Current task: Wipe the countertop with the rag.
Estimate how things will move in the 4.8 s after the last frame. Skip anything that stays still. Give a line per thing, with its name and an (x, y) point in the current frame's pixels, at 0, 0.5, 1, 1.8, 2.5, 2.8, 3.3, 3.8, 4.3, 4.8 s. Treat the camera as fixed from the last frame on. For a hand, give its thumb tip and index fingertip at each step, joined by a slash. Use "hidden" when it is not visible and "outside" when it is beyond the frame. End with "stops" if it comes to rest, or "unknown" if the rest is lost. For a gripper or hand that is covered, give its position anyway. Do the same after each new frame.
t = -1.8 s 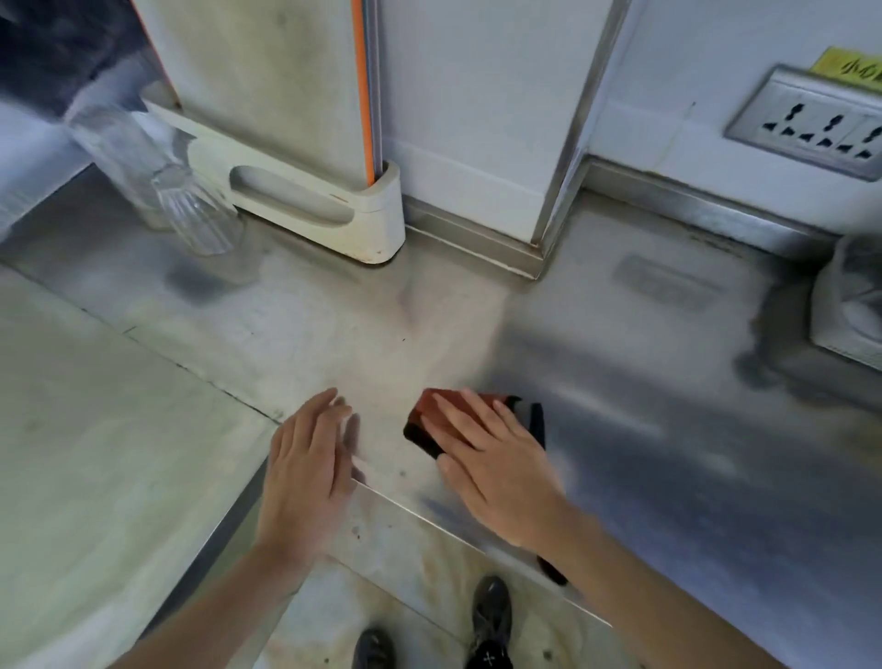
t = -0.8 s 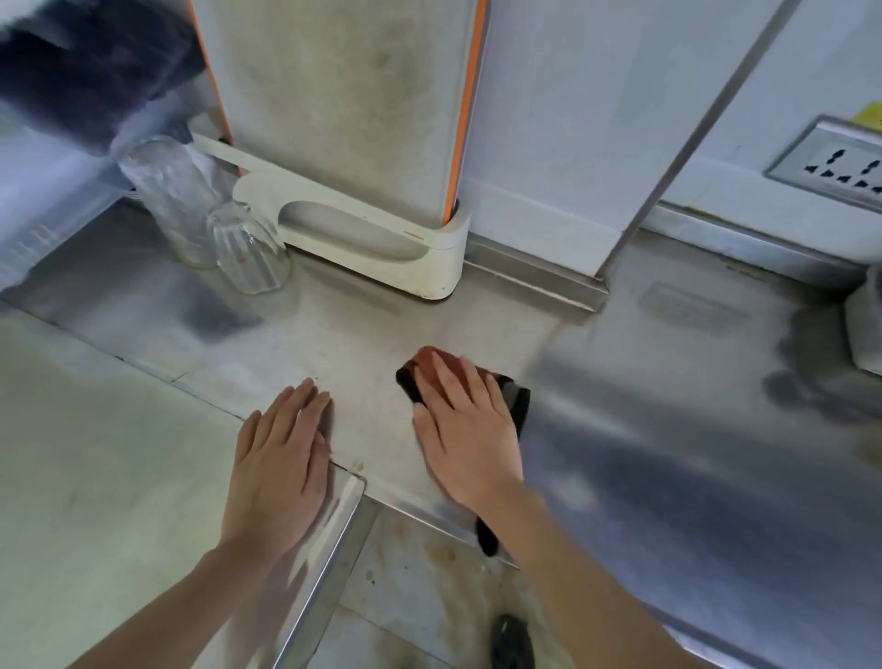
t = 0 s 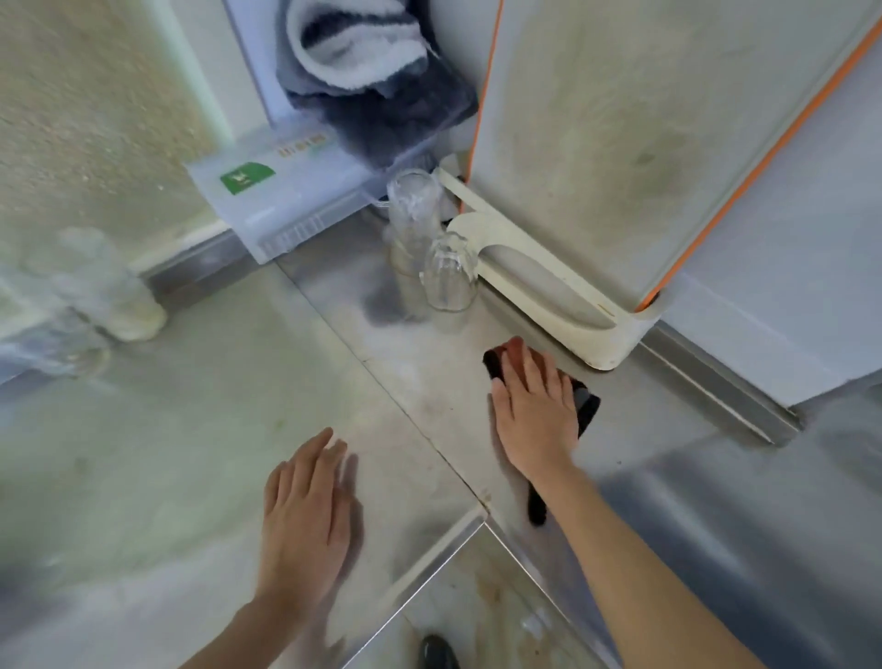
reddish-brown rag with black trim: (539, 386) (486, 351) (377, 352) (296, 425) (297, 291) (237, 313) (217, 356) (122, 421) (71, 434) (36, 440)
left hand: (336, 482)/(343, 451) (226, 504)/(234, 471) (224, 485)/(229, 454) (208, 507)/(191, 466) (205, 469)/(191, 435) (205, 467)/(191, 434) (173, 473)/(175, 448) outside outside outside
right hand: (502, 379)/(507, 348) (458, 357)/(456, 327) (350, 368)/(335, 341) (275, 460)/(245, 441) (254, 302)/(259, 281) (203, 331)/(191, 315) (185, 377)/(172, 364) (75, 453)/(76, 429) (8, 461)/(29, 426) outside

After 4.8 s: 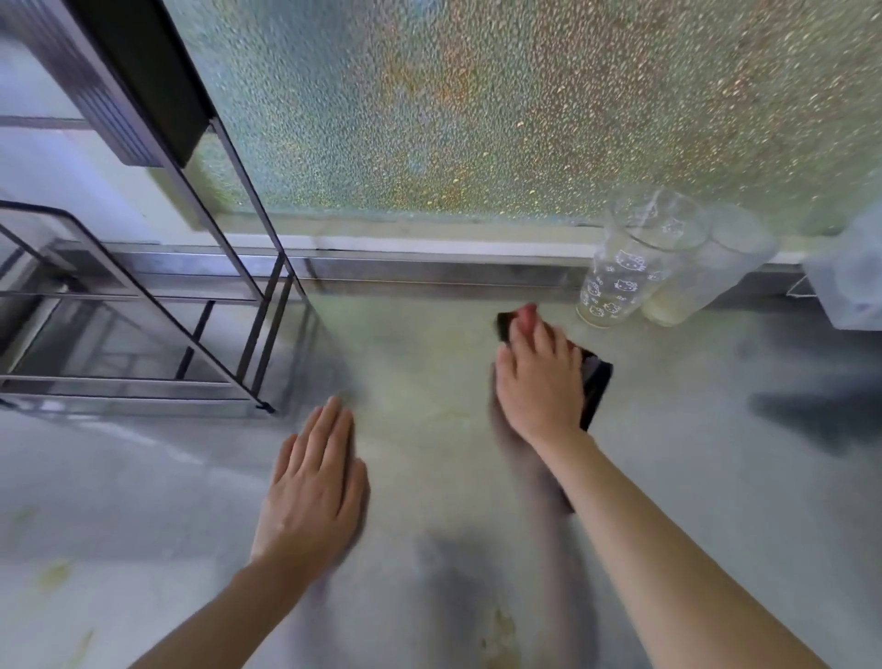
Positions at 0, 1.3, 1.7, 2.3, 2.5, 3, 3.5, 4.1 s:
reddish-brown rag with black trim: (551, 359) (453, 330) (479, 362) (475, 530) (532, 570) outside outside outside
left hand: (358, 457)/(347, 416) (351, 462)/(342, 417) (346, 458)/(340, 410) (359, 635)/(362, 563) (357, 638)/(359, 550) (358, 648)/(359, 560) outside/(342, 637) outside
right hand: (503, 345)/(514, 319) (407, 322)/(415, 300) (439, 356)/(441, 334) (431, 538)/(421, 493) (496, 578)/(470, 518) outside outside outside

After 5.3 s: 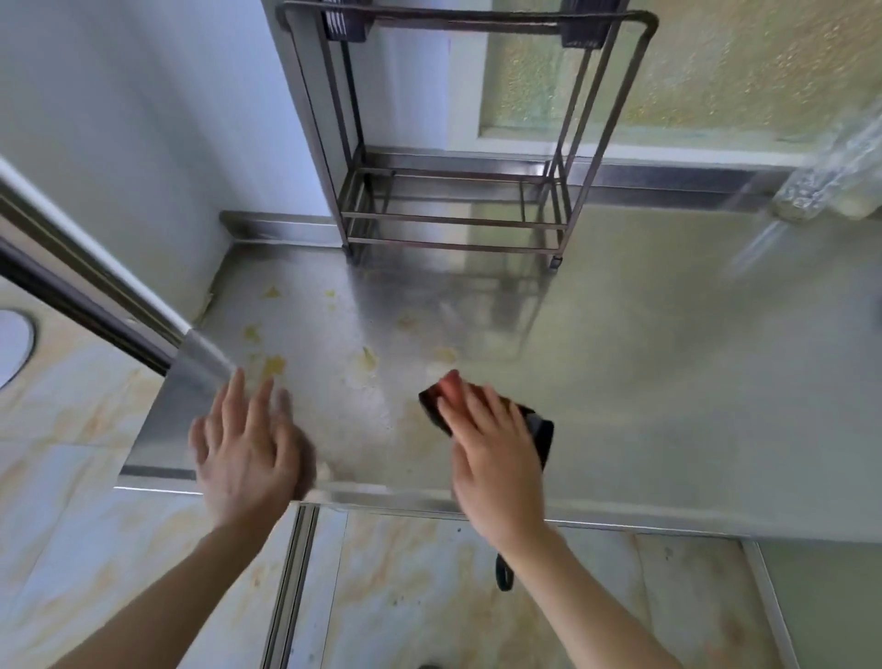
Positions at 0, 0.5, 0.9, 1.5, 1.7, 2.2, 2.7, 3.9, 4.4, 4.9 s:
reddish-brown rag with black trim: (485, 419) (425, 416) (420, 367) (368, 355) (396, 301) (298, 287) (287, 264) (260, 416) (214, 443) (307, 450)
left hand: (284, 411)/(272, 376) (288, 419)/(280, 379) (286, 421)/(280, 383) (288, 423)/(280, 384) (288, 418)/(281, 382) (154, 391)/(144, 368) (166, 404)/(165, 378) (339, 397)/(305, 379) (277, 453)/(251, 395) (372, 475)/(345, 414)
right hand: (464, 435)/(445, 399) (408, 441)/(386, 400) (399, 386)/(385, 344) (356, 374)/(328, 348) (385, 317)/(363, 302) (291, 307)/(262, 290) (277, 276)/(255, 263) (451, 368)/(472, 349) (446, 379)/(478, 357) (447, 379)/(476, 352)

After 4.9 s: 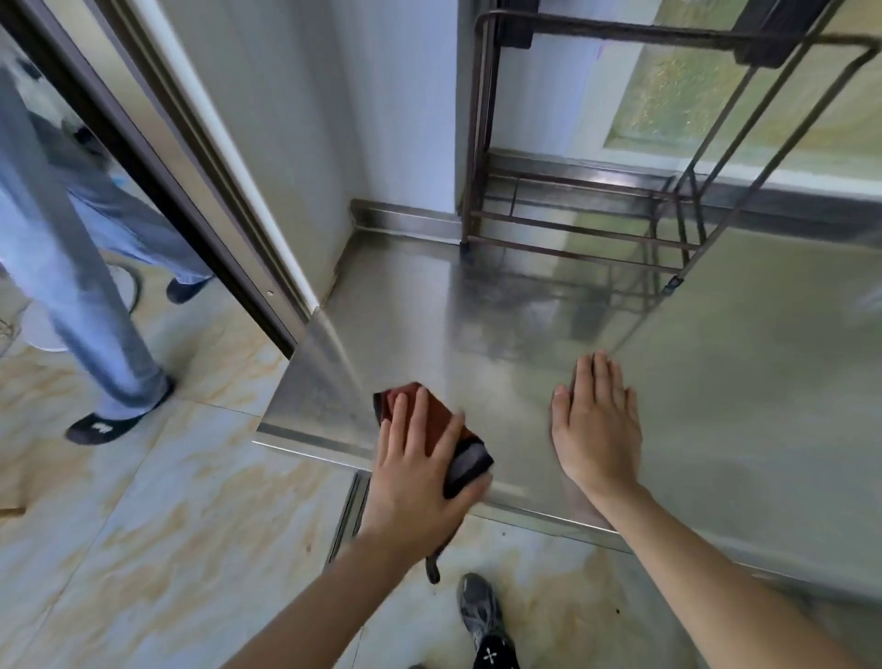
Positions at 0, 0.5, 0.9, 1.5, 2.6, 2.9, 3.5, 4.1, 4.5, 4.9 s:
reddish-brown rag with black trim: (429, 435) (388, 424) (333, 430) (519, 410) (822, 486) outside hidden hidden hidden hidden
left hand: (491, 468)/(463, 406) (450, 445)/(420, 392) (391, 443)/(352, 394) (578, 442)/(507, 367) outside/(829, 486) outside unknown
right hand: (564, 386)/(588, 362) (565, 383)/(587, 354) (645, 425)/(650, 393) (739, 446)/(764, 426) outside outside unknown

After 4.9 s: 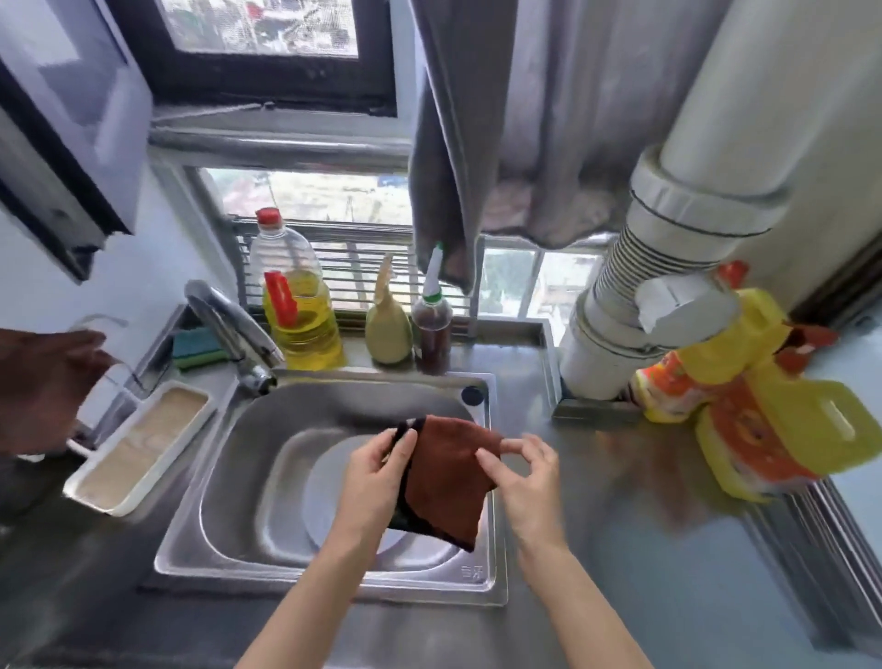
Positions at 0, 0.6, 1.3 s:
reddish-brown rag with black trim: (442, 477) (487, 373) (502, 354)
left hand: (416, 434)/(427, 444) (482, 362)/(463, 351) (489, 393)/(487, 370)
right hand: (471, 453)/(486, 454) (510, 339)/(515, 342) (514, 392)/(506, 364)

